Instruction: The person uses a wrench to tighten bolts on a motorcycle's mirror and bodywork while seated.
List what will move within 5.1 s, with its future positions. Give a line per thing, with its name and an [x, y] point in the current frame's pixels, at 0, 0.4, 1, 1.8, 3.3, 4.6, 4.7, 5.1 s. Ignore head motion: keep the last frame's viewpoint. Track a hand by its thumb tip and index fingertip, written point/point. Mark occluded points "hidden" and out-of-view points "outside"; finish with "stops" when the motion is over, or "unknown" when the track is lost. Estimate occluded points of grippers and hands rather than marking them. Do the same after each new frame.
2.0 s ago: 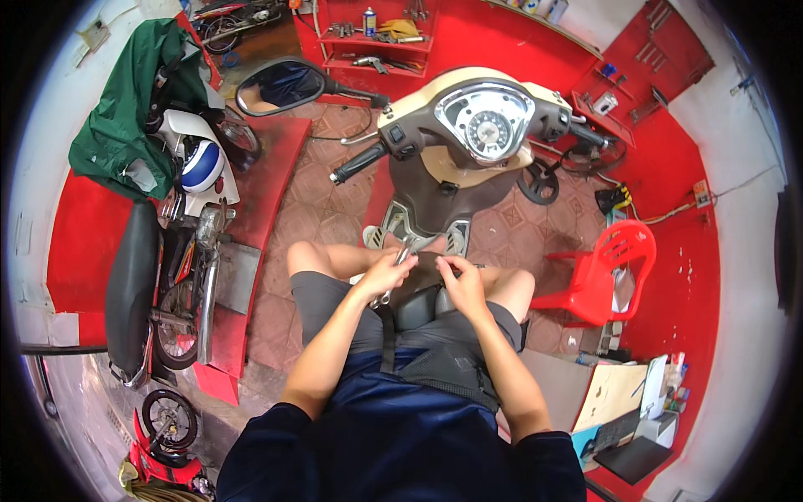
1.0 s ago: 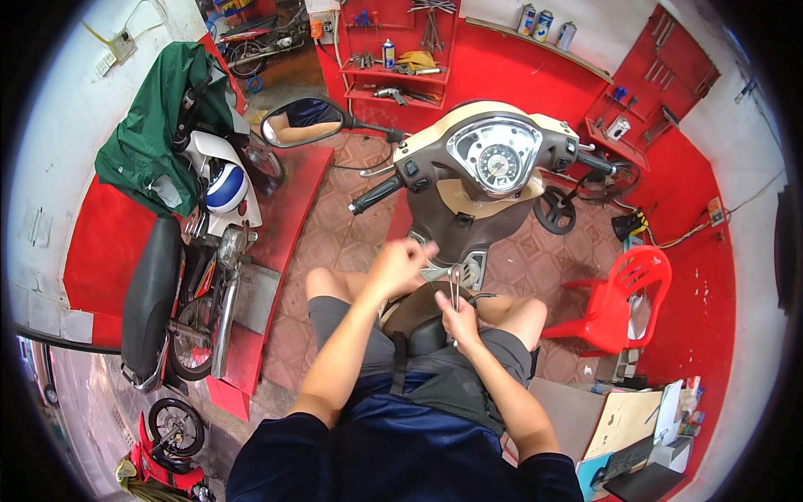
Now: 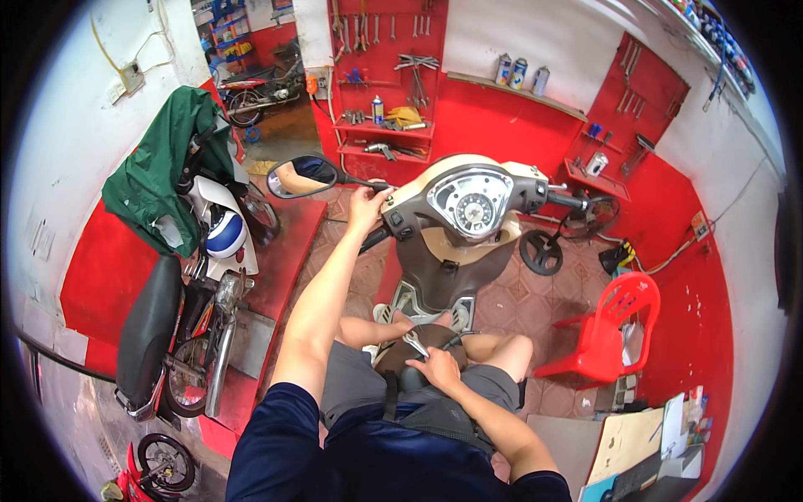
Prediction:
black rear-view mirror: [305, 176] [299, 179] [301, 160] [410, 118] [297, 196] [292, 181] [301, 159] [372, 109]
left hand: [389, 190]/[385, 184] [335, 178]/[361, 175] [337, 167]/[362, 177] [395, 172]/[387, 168] [359, 183]/[359, 183] [351, 183]/[353, 183] [352, 175]/[354, 177] [381, 162]/[375, 163]

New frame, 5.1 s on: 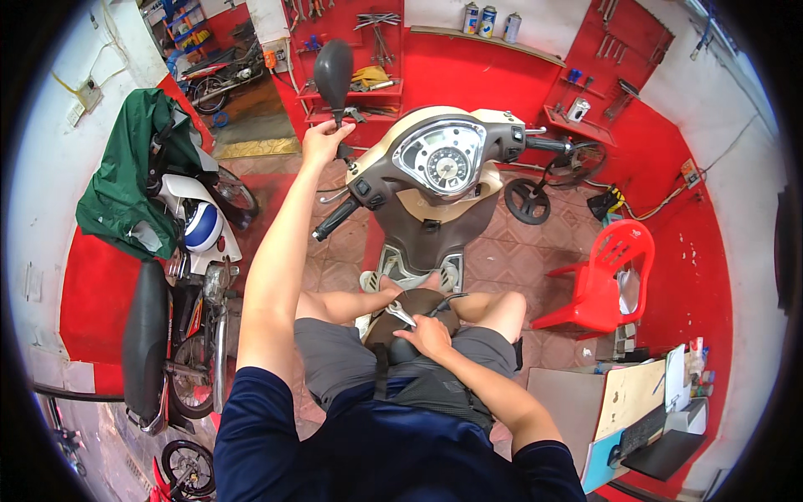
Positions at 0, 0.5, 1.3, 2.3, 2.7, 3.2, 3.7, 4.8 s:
black rear-view mirror: [334, 73] [288, 172] [364, 72] [303, 93] [376, 80] [259, 160] [330, 75] [267, 126]
left hand: [350, 126]/[344, 127] [336, 157]/[335, 151] [364, 133]/[353, 127] [348, 130]/[342, 130] [360, 137]/[353, 130] [325, 152]/[326, 146] [351, 133]/[344, 130] [318, 140]/[325, 140]

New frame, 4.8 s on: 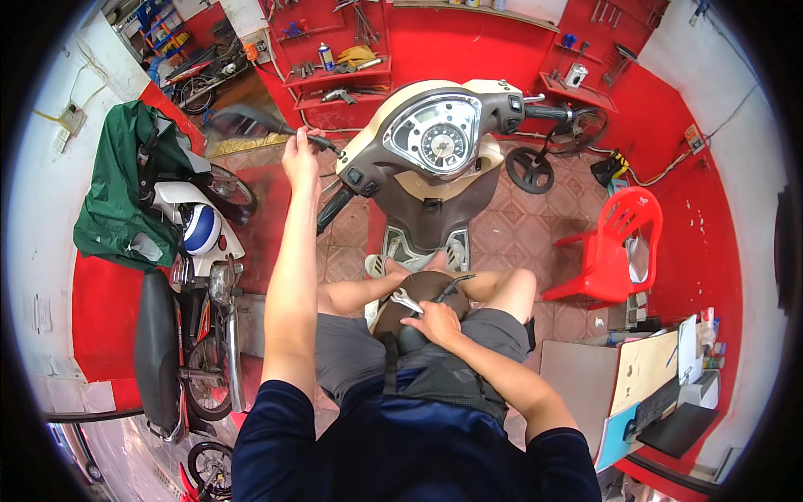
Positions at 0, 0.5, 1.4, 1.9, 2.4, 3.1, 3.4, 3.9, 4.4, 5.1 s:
black rear-view mirror: [245, 122] [321, 53] [243, 157] [255, 126] [254, 126] [238, 192] [226, 197] [271, 156] [262, 159] [361, 205]
left hand: [300, 129]/[308, 128] [338, 121]/[330, 116] [307, 138]/[309, 134] [292, 126]/[301, 120] [278, 165]/[292, 175] [285, 241]/[300, 271] [276, 248]/[292, 275] [276, 234]/[329, 213] [252, 247]/[319, 225] [338, 268]/[333, 273]

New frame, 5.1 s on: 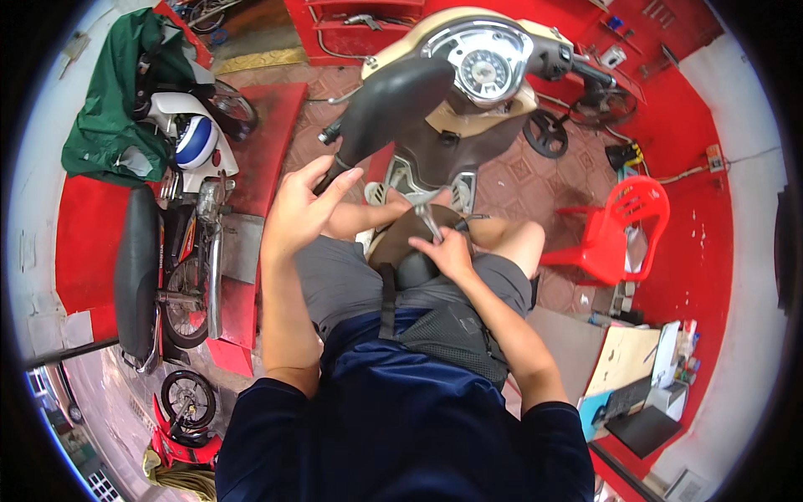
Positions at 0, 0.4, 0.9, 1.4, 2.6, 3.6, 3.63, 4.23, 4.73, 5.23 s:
black rear-view mirror: [393, 107] [441, 165] [453, 202] [460, 205] [462, 207] [462, 205] [462, 205] [460, 204] [455, 189] [468, 180]
silver combination wrench: [432, 227] [493, 230] [483, 228] [468, 226] [457, 229] [457, 228] [457, 227] [457, 226] [461, 227] [473, 221]
left hand: [354, 173]/[345, 180] [412, 181]/[401, 192] [434, 212]/[422, 230] [441, 223]/[422, 225] [440, 225]/[423, 231] [438, 223]/[422, 233] [438, 223]/[422, 234] [439, 224]/[423, 231] [435, 209]/[424, 214] [435, 202]/[435, 203]
right hand: [415, 241]/[437, 246] [486, 210]/[484, 230] [474, 215]/[477, 234] [460, 214]/[453, 233] [447, 220]/[442, 235] [447, 220]/[442, 235] [447, 220]/[442, 235] [446, 219]/[442, 235] [450, 219]/[446, 233] [453, 216]/[449, 216]

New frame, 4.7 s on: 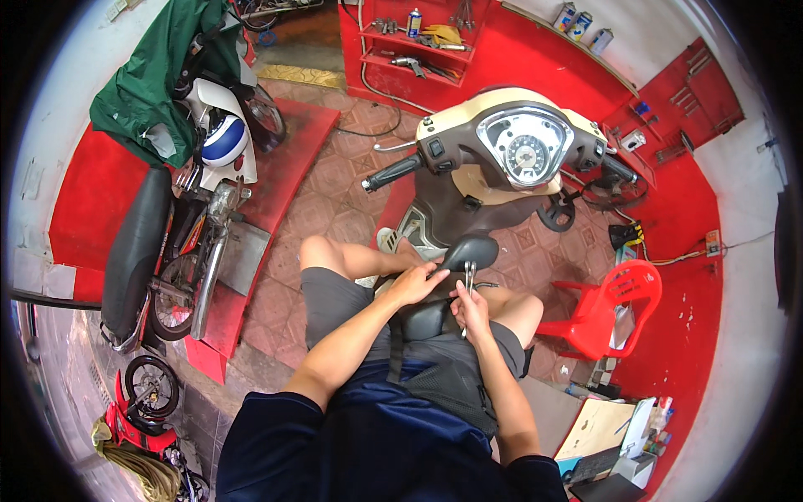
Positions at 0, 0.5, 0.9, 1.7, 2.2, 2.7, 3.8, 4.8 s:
black rear-view mirror: [469, 255] [483, 249] [498, 236] [491, 256] [489, 259] [487, 258] [491, 257] [463, 210]
silver combination wrench: [468, 291] [480, 288] [497, 276] [469, 313] [468, 313] [465, 313] [467, 314] [486, 271]
left hand: [448, 271]/[435, 272] [450, 266]/[448, 265] [471, 274]/[471, 269] [424, 137]/[428, 122] [417, 136]/[427, 130] [419, 133]/[429, 123] [412, 132]/[412, 119] [473, 259]/[472, 252]
right hand: [460, 282]/[453, 294] [464, 281]/[458, 279] [480, 267]/[478, 272] [478, 291]/[470, 286] [478, 293]/[471, 287] [475, 293]/[467, 287] [478, 293]/[470, 289] [453, 280]/[461, 266]

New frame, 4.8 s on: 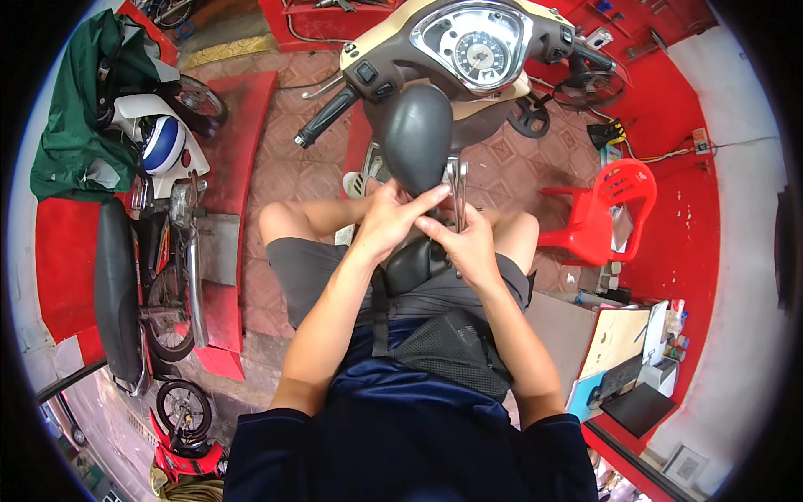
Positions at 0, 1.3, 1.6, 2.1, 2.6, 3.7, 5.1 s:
black rear-view mirror: [417, 136] [201, 96] [267, 105] [280, 128] [286, 124] [280, 123] [282, 115]
silver combination wrench: [462, 201] [431, 146] [391, 103] [358, 93] [376, 93] [371, 92] [413, 79]
silver combination wrench: [450, 195] [259, 136] hidden hidden hidden hidden hidden
left hand: [442, 191]/[440, 182] [259, 104]/[265, 109] [303, 120]/[290, 122] [331, 144]/[308, 129] [330, 140]/[310, 124] [328, 137]/[316, 128] [327, 133]/[314, 123]
right hand: [424, 220]/[431, 201] [429, 125]/[416, 131] [383, 78]/[382, 69] [350, 71]/[366, 50] [363, 74]/[373, 58] [364, 69]/[360, 82] [415, 58]/[398, 74]

